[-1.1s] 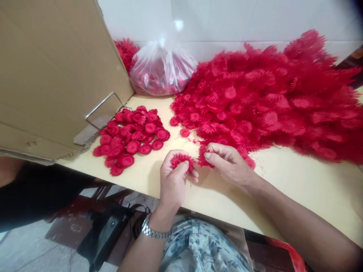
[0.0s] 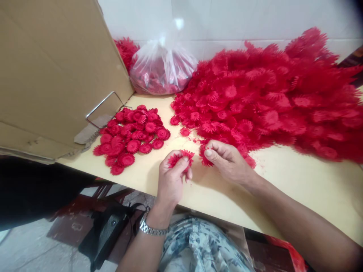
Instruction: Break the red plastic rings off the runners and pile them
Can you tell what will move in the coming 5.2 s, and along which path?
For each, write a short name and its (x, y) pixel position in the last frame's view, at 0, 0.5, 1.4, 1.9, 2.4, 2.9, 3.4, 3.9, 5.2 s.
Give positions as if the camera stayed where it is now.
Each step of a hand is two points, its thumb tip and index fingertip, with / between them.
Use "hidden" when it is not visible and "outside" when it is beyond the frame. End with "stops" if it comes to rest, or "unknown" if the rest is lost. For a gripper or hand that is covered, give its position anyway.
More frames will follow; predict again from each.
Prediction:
stack of red fringed rings: (180, 159) (194, 164) hidden hidden hidden hidden hidden hidden hidden
stack of red fringed rings: hidden hidden hidden hidden hidden (179, 155) (213, 171) (215, 170) (207, 172)
left hand: (189, 157)/(184, 161) (207, 164)/(204, 167) (223, 114)/(221, 110) (134, 134)/(140, 134) (151, 132)/(149, 126) (174, 160)/(184, 144) (210, 170)/(218, 164) (216, 171)/(221, 158) (208, 171)/(216, 163)
right hand: (204, 151)/(211, 161) (201, 155)/(215, 166) (250, 114)/(247, 103) (238, 127)/(233, 118) (215, 146)/(208, 141) (203, 160)/(198, 151) (210, 173)/(208, 160) (216, 169)/(211, 171) (213, 169)/(210, 172)

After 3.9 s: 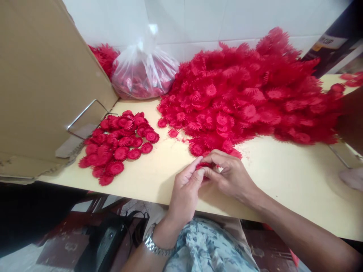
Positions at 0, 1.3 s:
stack of red fringed rings: (203, 168) (196, 171)
left hand: (204, 168)/(208, 156) (196, 170)/(203, 161)

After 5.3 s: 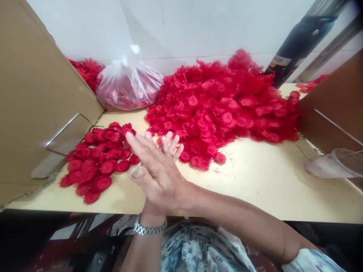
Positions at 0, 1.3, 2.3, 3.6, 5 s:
stack of red fringed rings: hidden hidden (172, 170) (173, 182) (175, 175)
right hand: (127, 167)/(128, 136) (132, 163)/(129, 140) (174, 164)/(177, 172) (173, 176)/(179, 182) (314, 160)/(327, 148)

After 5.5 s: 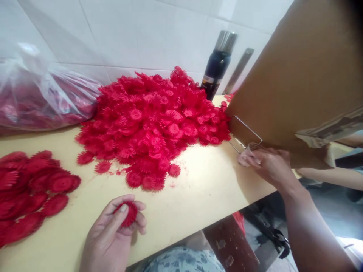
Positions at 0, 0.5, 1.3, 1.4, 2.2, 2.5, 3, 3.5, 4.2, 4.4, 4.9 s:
stack of red fringed rings: (128, 213) (138, 209) (126, 223) (126, 225) (106, 234) (110, 230) (109, 235) (119, 221) (113, 233) (120, 229) (115, 229)
left hand: (134, 207)/(131, 200) (126, 202)/(142, 192) (129, 212)/(135, 205) (127, 213)/(133, 208) (94, 216)/(115, 233) (116, 218)/(120, 223) (102, 213)/(113, 237) (122, 216)/(130, 213) (104, 214)/(122, 225) (121, 219)/(128, 224) (109, 215)/(116, 233)
right hand: (247, 158)/(251, 164) (179, 210)/(165, 202) (139, 234)/(123, 223) (146, 221)/(130, 216) (104, 226)/(114, 224) (126, 188)/(126, 193) (132, 174)/(129, 165) (117, 201)/(126, 210) (110, 225)/(116, 228) (131, 185)/(132, 192) (114, 208)/(116, 203)

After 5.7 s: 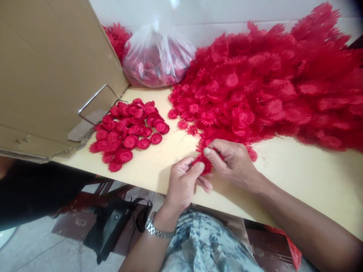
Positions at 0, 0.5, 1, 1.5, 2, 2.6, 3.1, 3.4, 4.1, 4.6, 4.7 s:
stack of red fringed rings: (202, 165) (197, 169) (200, 172) (198, 165) (196, 172) (200, 170) (197, 170) (204, 168) (199, 156) (209, 156) (206, 155)
left hand: (207, 162)/(206, 167) (201, 163)/(197, 172) (194, 153)/(199, 174) (203, 161)/(202, 167) (195, 156)/(195, 173) (206, 167)/(205, 170) (197, 152)/(196, 170) (210, 161)/(208, 170) (202, 147)/(200, 160) (213, 146)/(209, 158) (211, 145)/(209, 156)
right hand: (207, 149)/(215, 162) (219, 136)/(215, 124) (198, 166)/(203, 167) (222, 132)/(218, 127) (201, 165)/(200, 160) (223, 132)/(222, 131) (198, 166)/(198, 162) (210, 146)/(214, 158) (216, 140)/(210, 135) (222, 130)/(221, 138) (228, 124)/(224, 126)

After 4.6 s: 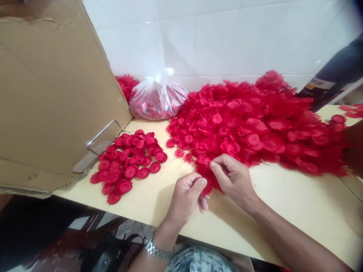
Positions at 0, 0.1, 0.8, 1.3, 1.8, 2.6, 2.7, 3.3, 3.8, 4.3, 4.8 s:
stack of red fringed rings: (204, 187) (202, 186) (199, 170) (200, 167) (202, 159) (199, 164) (199, 165) (203, 163) (203, 161) (201, 162) (199, 160)
left hand: (207, 177)/(205, 188) (205, 176)/(204, 186) (198, 160)/(200, 175) (201, 166)/(199, 173) (203, 161)/(202, 169) (200, 155)/(198, 166) (199, 154)/(197, 168) (205, 160)/(203, 168) (205, 159)/(203, 169) (200, 159)/(201, 163) (204, 161)/(204, 158)
right hand: (213, 162)/(214, 169) (218, 156)/(215, 158) (196, 171)/(199, 171) (202, 157)/(198, 160) (207, 152)/(205, 156) (200, 159)/(201, 159) (198, 164)/(201, 162) (207, 154)/(206, 162) (207, 154)/(207, 162) (222, 137)/(218, 138) (204, 154)/(206, 161)

